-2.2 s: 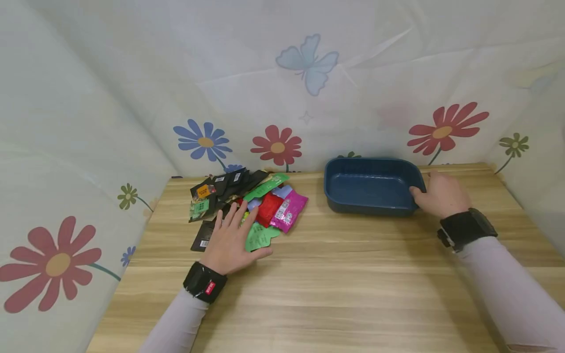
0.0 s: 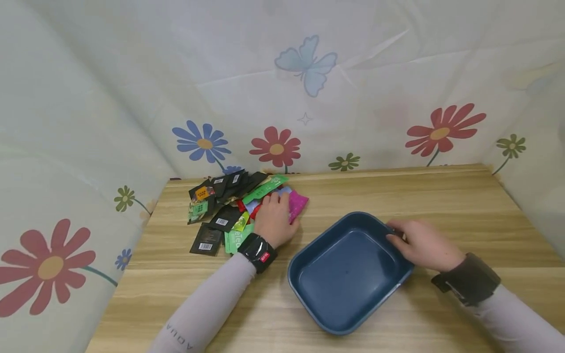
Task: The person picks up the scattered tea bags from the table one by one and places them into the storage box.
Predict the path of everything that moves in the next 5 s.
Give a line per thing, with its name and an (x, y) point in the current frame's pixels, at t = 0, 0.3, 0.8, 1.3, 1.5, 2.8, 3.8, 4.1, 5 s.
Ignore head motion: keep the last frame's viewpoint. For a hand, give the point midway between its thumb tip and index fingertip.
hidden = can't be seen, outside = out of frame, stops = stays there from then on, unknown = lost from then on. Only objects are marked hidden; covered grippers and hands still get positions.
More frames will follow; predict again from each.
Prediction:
blue plastic storage box: (350, 273) (351, 274) (351, 273) (337, 266) (336, 263) (340, 255) stops
magenta tea packet: (297, 206) (293, 206) (283, 206) (280, 206) (281, 205) (330, 209) (333, 226) stops
left hand: (296, 207) (293, 208) (284, 208) (279, 208) (281, 207) (326, 213) (288, 193) (282, 198) (280, 209)
right hand: (386, 232) (391, 232) (408, 286) (384, 261) (374, 245) (363, 227) stops

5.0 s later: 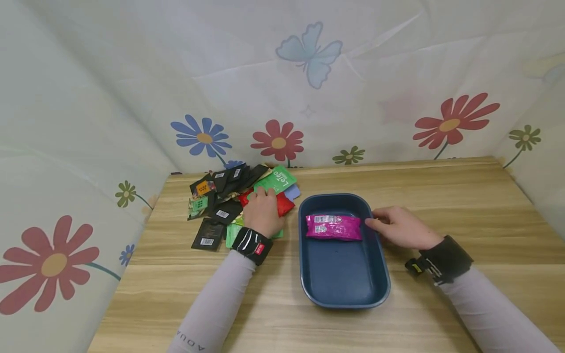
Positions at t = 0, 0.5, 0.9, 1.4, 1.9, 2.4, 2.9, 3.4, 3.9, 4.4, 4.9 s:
red tea packet: (282, 204) (291, 196) (318, 210) (337, 242) (344, 251) stops
light green bottle-shaped tea pouch: (235, 235) (235, 235) (235, 235) (235, 235) (235, 235) (235, 235) (235, 235) (264, 230) (268, 233) (278, 236) (286, 223)
left hand: (282, 205) (292, 197) (321, 210) (341, 239) (349, 242) (327, 228) (277, 226) (268, 229) (271, 232) (284, 236) (290, 224)

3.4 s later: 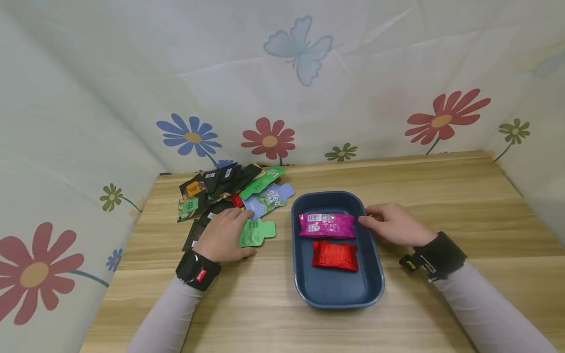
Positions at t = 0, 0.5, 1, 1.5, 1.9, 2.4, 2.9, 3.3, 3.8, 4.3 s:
light green bottle-shaped tea pouch: (255, 232) (260, 235) (270, 238) (278, 225) (325, 246) (353, 266) (338, 274) stops
left hand: (261, 229) (263, 233) (276, 236) (283, 225) (327, 244) (355, 265) (355, 256) (318, 213) (287, 193) (285, 197)

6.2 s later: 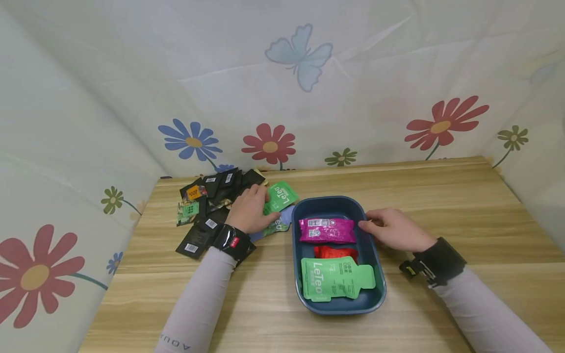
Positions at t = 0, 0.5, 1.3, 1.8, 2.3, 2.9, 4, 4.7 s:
green LeTea pouch: (280, 197) (276, 192) (315, 215) (346, 249) (343, 280) stops
left hand: (278, 206) (274, 196) (313, 216) (341, 248) (349, 259) (295, 208) (279, 218) (279, 217)

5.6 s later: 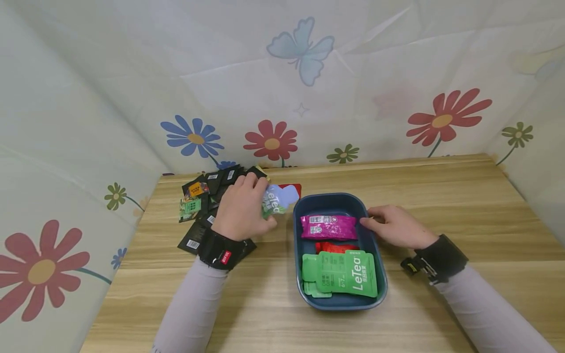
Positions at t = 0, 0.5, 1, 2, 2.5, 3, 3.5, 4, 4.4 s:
light blue LeTea pouch: (278, 199) (315, 219) (346, 247) (337, 272) stops
shiny red printed tea packet: (251, 203) (251, 203) (251, 203) (251, 203) (251, 203) (261, 203) (261, 202) (259, 204) (260, 190)
left hand: (275, 200) (310, 218) (342, 245) (326, 224) (273, 194) (265, 201) (263, 204) (258, 203) (262, 191)

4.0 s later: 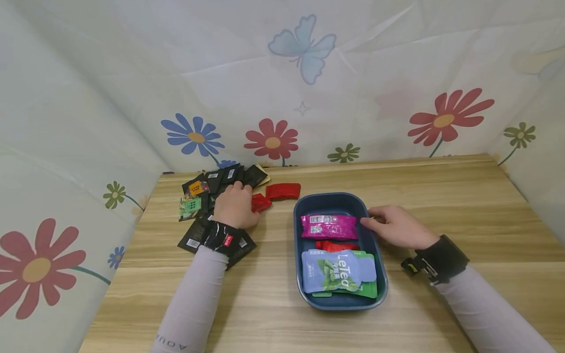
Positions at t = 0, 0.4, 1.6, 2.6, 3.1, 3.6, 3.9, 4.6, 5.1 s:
shiny red printed tea packet: (260, 203) (261, 189) (323, 243) stops
small red tea packet: (283, 191) (283, 191) (283, 191) (283, 191) (294, 187) (290, 190) (288, 192) (286, 183) (336, 214)
left hand: (259, 203) (262, 190) (332, 221) (291, 196) (294, 190) (289, 194) (290, 196) (294, 190) (340, 215)

